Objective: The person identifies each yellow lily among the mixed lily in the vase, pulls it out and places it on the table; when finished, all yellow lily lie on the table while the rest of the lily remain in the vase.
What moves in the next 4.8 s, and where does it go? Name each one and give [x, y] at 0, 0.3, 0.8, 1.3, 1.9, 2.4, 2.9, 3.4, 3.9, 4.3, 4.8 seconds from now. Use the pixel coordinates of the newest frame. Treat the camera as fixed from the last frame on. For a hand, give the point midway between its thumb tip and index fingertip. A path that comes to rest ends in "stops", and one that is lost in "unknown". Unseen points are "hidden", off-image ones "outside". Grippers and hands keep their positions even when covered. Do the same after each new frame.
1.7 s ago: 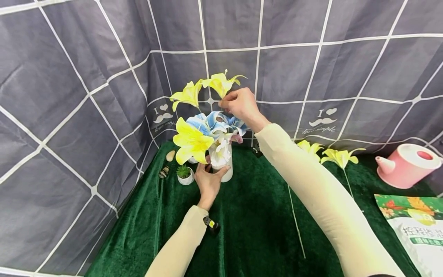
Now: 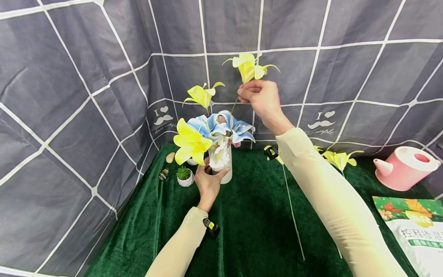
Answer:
yellow artificial lily: [248, 69] [258, 63] [261, 63] [279, 58] [272, 72] [269, 77] [283, 56] [311, 47] [349, 45] [397, 41] [424, 46]
right hand: [241, 91] [247, 85] [249, 83] [262, 78] [256, 87] [245, 103] [255, 87] [274, 77] [300, 72] [332, 71] [359, 87]

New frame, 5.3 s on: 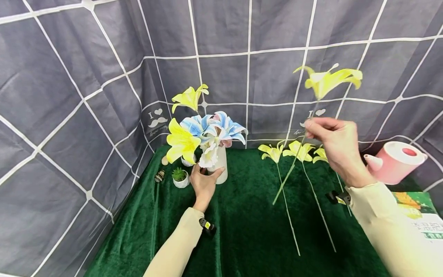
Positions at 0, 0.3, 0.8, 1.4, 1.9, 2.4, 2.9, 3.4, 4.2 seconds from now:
yellow artificial lily: [324, 83] [283, 112] [250, 142] [248, 150] [247, 151] [245, 151] [241, 153] stops
right hand: [308, 122] [280, 146] [254, 169] [253, 174] [252, 175] [251, 175] [252, 172] [257, 154] [223, 109]

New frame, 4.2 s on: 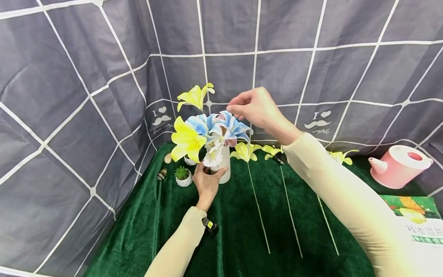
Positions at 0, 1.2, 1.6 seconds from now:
yellow artificial lily: [196, 97] [196, 97] [204, 88]
right hand: [230, 108] [208, 116] [210, 112]

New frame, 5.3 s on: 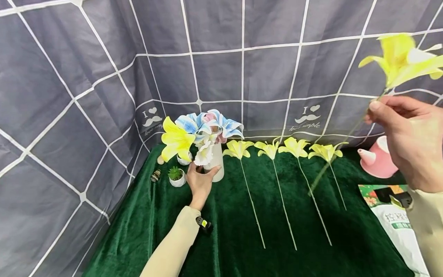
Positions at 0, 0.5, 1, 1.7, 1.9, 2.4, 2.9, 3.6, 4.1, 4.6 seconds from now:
yellow artificial lily: [401, 65] [351, 136] [326, 163] [322, 168] stops
yellow artificial lily: [177, 141] [177, 141] [177, 141] [177, 141] [177, 141] [177, 141] [177, 141] [177, 141] [175, 132] [173, 132]
right hand: [372, 105] [349, 163] [330, 187] [327, 192] [326, 192] [327, 174] [256, 162] [194, 141] stops

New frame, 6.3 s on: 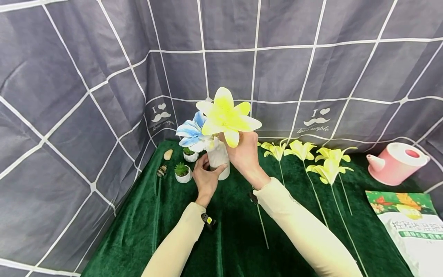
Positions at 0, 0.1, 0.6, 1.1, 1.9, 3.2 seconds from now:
yellow artificial lily: [227, 118] [231, 118] [244, 124] [267, 126] [345, 130] [299, 175]
right hand: [222, 129] [224, 129] [232, 133] [245, 131] [304, 137] [306, 195]

